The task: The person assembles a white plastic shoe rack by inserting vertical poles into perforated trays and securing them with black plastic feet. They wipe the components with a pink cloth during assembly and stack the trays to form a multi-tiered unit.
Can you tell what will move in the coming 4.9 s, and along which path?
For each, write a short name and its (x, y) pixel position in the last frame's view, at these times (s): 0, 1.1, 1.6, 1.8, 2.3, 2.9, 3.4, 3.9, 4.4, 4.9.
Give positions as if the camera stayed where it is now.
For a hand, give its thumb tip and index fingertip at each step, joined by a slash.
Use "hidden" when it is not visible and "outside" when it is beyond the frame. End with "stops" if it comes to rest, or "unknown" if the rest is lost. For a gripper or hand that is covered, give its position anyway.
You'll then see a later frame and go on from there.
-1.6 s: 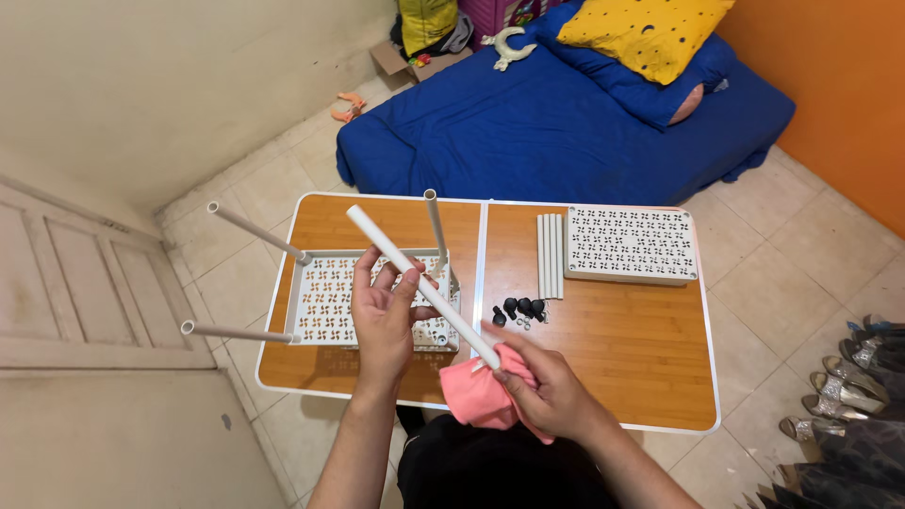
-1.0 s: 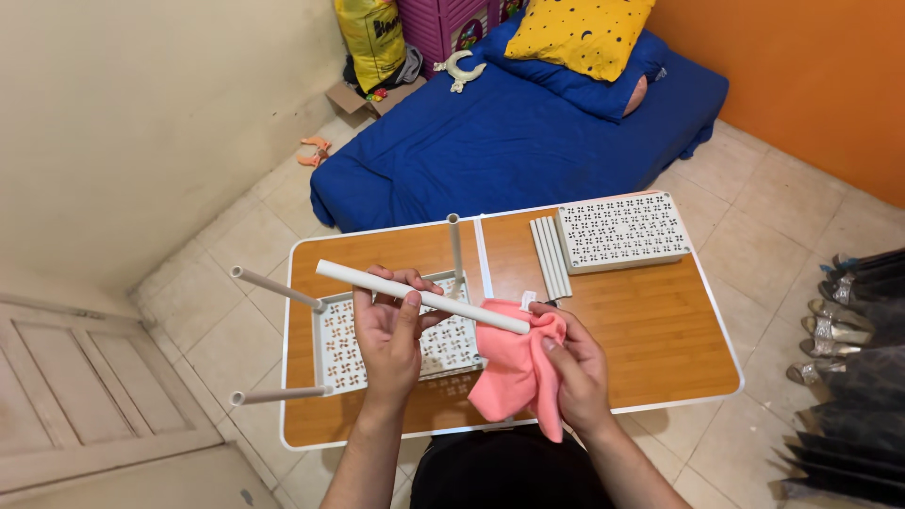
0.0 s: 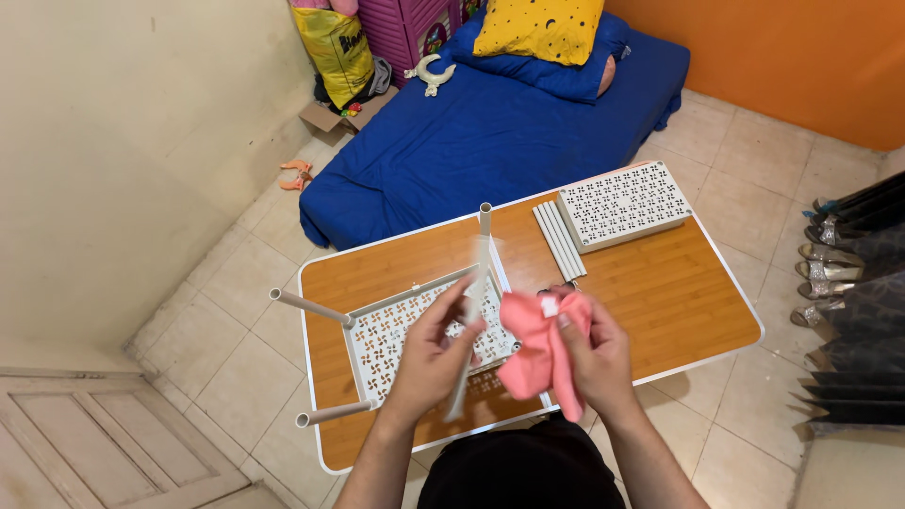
white plastic pole: (471, 328) (610, 302) (560, 361) (533, 367) (479, 338) (523, 308) (572, 306) (553, 315) (533, 334) (537, 338)
pink cloth: (542, 349) (630, 296) (560, 354) (537, 372) (539, 410) (586, 353) (572, 326) stops
left hand: (482, 327)/(475, 280) (607, 343)/(600, 351) (550, 305)/(547, 287) (516, 311)/(512, 285) (426, 286)/(428, 266) (508, 294)/(514, 267) (550, 316)/(545, 286) (532, 353)/(518, 327) (519, 350)/(513, 337) (515, 344)/(514, 334)
right hand: (560, 314)/(552, 290) (656, 245)/(619, 267) (558, 305)/(529, 316) (520, 337)/(512, 355) (502, 375)/(497, 379) (573, 330)/(574, 306) (558, 327)/(547, 323) (546, 332)/(538, 321) (520, 343)/(520, 331) (517, 343)/(512, 326)

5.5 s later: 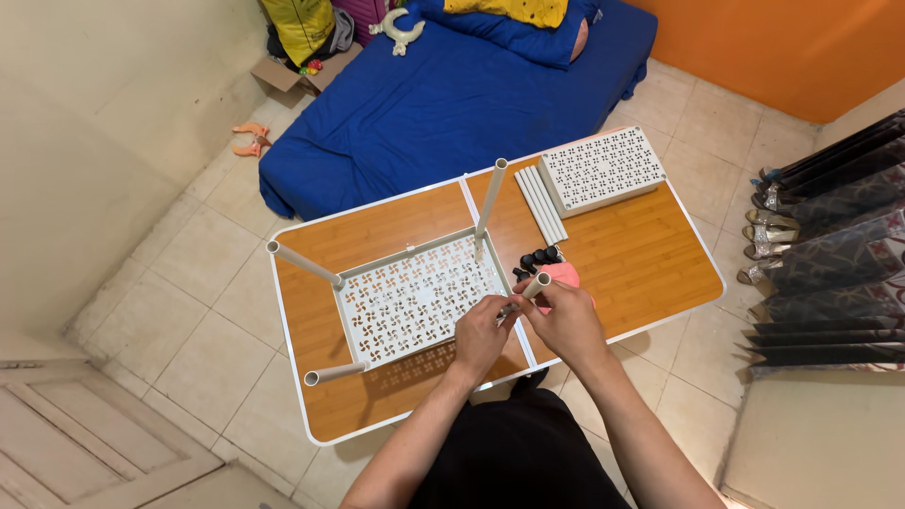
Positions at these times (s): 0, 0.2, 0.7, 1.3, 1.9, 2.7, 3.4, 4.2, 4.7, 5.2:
right hand: (515, 298)/(519, 287) (529, 301)/(520, 280) (530, 295)/(526, 285) (558, 275)/(526, 277) (548, 270)/(547, 298) (520, 271)/(547, 305) (544, 259)/(536, 298) (526, 309)/(516, 301) stops

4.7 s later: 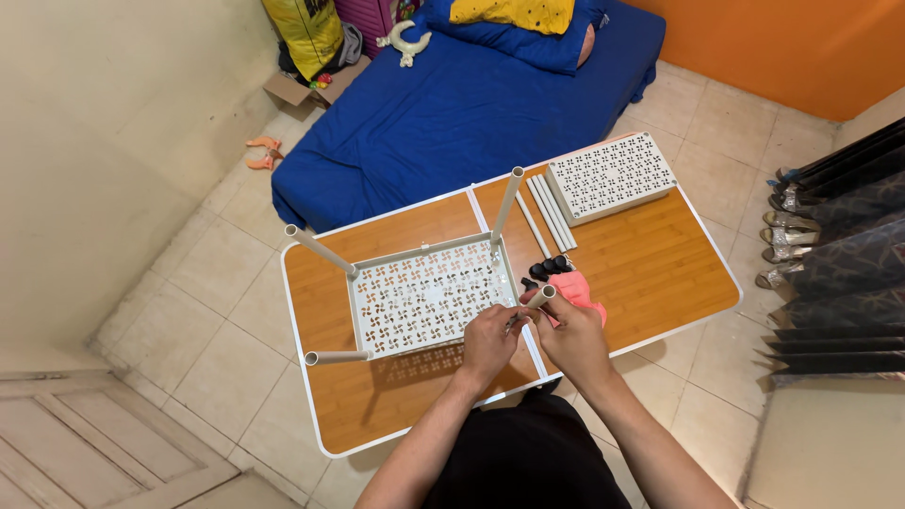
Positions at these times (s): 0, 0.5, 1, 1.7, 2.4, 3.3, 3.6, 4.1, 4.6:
pink cloth: (577, 296) (577, 296) (577, 296) (577, 296) (611, 298) (657, 265) (674, 296) (635, 403) (632, 422)
left hand: (526, 320)/(523, 311) (530, 320)/(518, 317) (529, 326)/(522, 320) (528, 328)/(522, 312) (607, 328)/(576, 316) (603, 328)/(577, 294) (614, 358)/(592, 316) (576, 429)/(543, 386) (575, 408)/(542, 363)
right hand: (528, 308)/(525, 299) (532, 313)/(525, 301) (532, 317)/(527, 303) (539, 330)/(531, 312) (611, 320)/(603, 312) (651, 274)/(641, 271) (687, 294)/(684, 299) (653, 375)/(644, 371) (634, 378)/(621, 381)

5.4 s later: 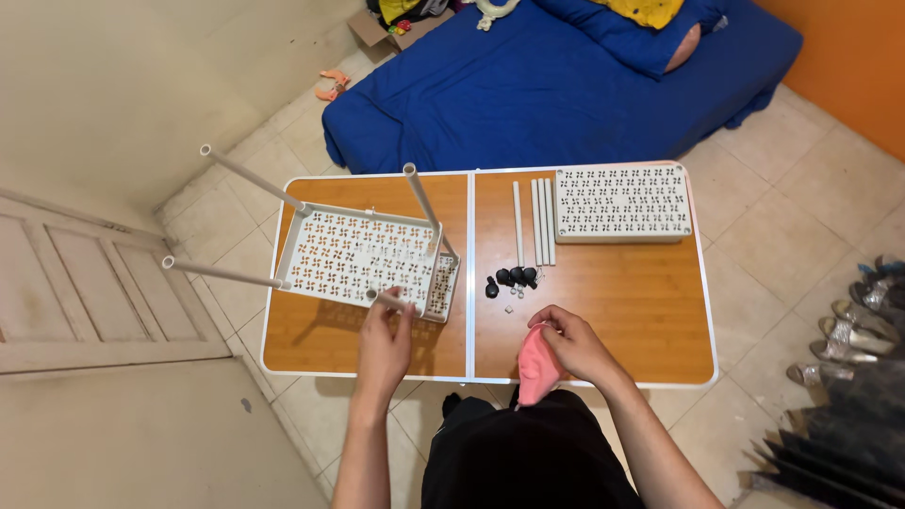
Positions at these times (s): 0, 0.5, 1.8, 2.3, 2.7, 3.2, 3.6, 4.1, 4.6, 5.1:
pink cloth: (539, 365) (541, 330) (510, 300) (507, 283) (498, 252) (416, 307) (360, 423) (372, 503) (350, 454) (332, 454)
white perforated tray: (622, 202) (622, 202) (612, 207) (610, 206) (536, 235) (491, 332) (461, 414) (449, 467) (455, 414) (421, 405)
left hand: (407, 305)/(397, 292) (537, 340)/(527, 334) (498, 291)/(515, 296) (488, 265)/(504, 258) (522, 277)/(538, 281) (446, 356)/(452, 335) (378, 441)/(383, 431) (375, 474)/(389, 427) (357, 463)/(364, 451) (366, 472)/(379, 460)
right hand: (543, 328)/(532, 327) (555, 317)/(544, 313) (657, 229)/(687, 231) (648, 227)/(659, 215) (545, 296)/(553, 269) (491, 347)/(506, 320) (468, 388)/(463, 370) (426, 412)/(427, 397) (503, 400)/(511, 368) (350, 490)/(392, 402)

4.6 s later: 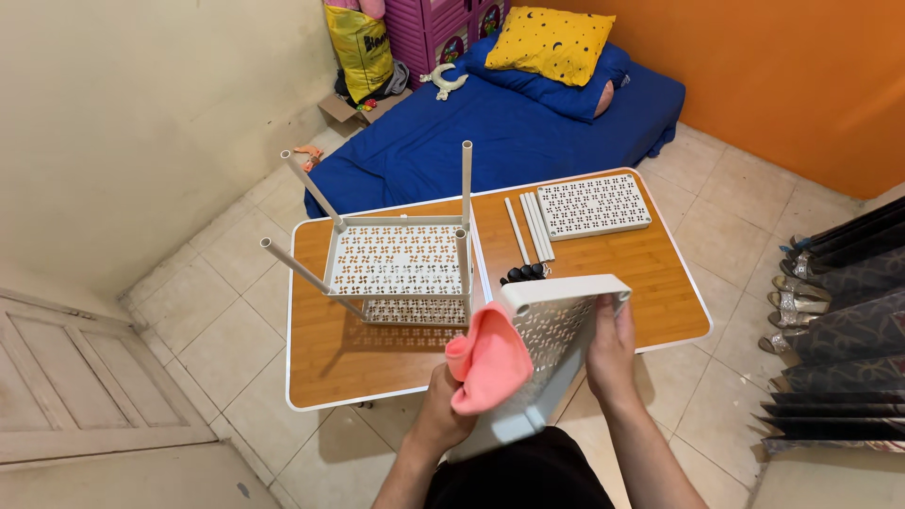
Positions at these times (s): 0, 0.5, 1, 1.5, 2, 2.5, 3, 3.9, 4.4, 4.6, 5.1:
pink cloth: (489, 359) (478, 354) (483, 311) (506, 308) (492, 324) (496, 325) (456, 293) (503, 303) (537, 252) (546, 249) (591, 276)
white perforated tray: (540, 356) (517, 343) (527, 350) (516, 373) (527, 347) (507, 361) (536, 350) (527, 358) (592, 305) (630, 283) (657, 220)
left hand: (484, 385)/(489, 372) (500, 382)/(510, 368) (530, 351)/(534, 328) (525, 328)/(566, 283) (530, 348)/(521, 343) (567, 393)/(581, 339) (482, 309)/(486, 265) (588, 368)/(609, 342) (595, 271)/(606, 222) (610, 260)/(614, 211) (679, 303)/(693, 262)
right hand: (602, 295)/(596, 277) (503, 382)/(514, 310) (549, 364)/(533, 345) (530, 364)/(536, 321) (570, 343)/(540, 328) (568, 358)/(532, 320) (563, 368)/(548, 349) (603, 368)/(569, 327) (639, 327)/(612, 307) (689, 296)/(655, 278) (725, 242)/(668, 230)

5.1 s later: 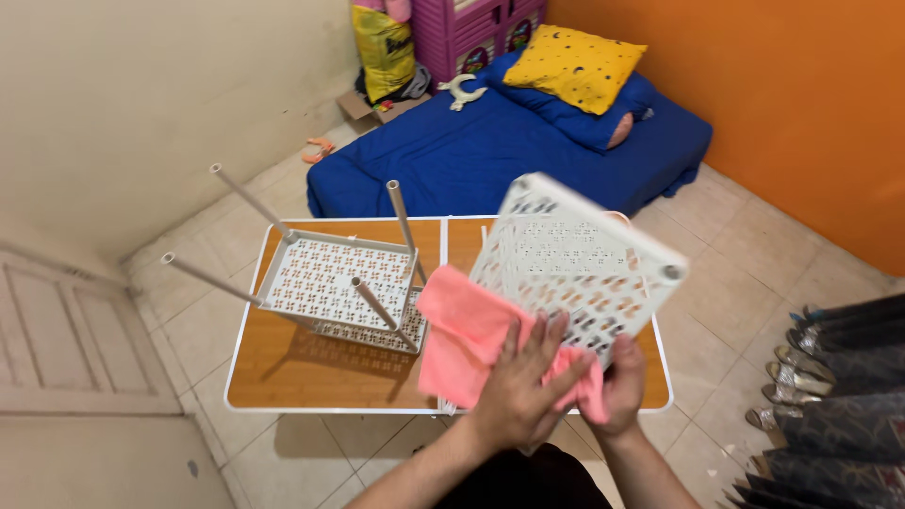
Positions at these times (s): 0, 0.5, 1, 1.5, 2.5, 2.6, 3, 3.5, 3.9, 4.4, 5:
pink cloth: (488, 345) (452, 299) (388, 407) (323, 393) (315, 411) (334, 423) (328, 436) (346, 437) (338, 457) (308, 414) (281, 400)
white perforated tray: (568, 297) (519, 362) (415, 400) (437, 392) (368, 395) (365, 399) (374, 417) (351, 426) (353, 438) (410, 412) (396, 403)
left hand: (574, 391)/(589, 353) (458, 311)/(432, 250) (422, 417)/(435, 351) (346, 413)/(355, 365) (323, 414)/(315, 364) (338, 429)/(337, 377) (335, 443)/(328, 384) (349, 440)/(347, 392) (375, 475)/(372, 400) (324, 439)/(316, 373) (298, 382)/(280, 355)
right hand: (630, 336)/(580, 309) (597, 369)/(562, 339) (456, 405)/(472, 362) (610, 381)/(563, 371) (527, 382)/(548, 358) (463, 398)/(473, 363) (439, 383)/(427, 396) (401, 401)/(409, 387) (351, 445)/(401, 422) (550, 407)/(519, 419) (545, 398)/(548, 380)

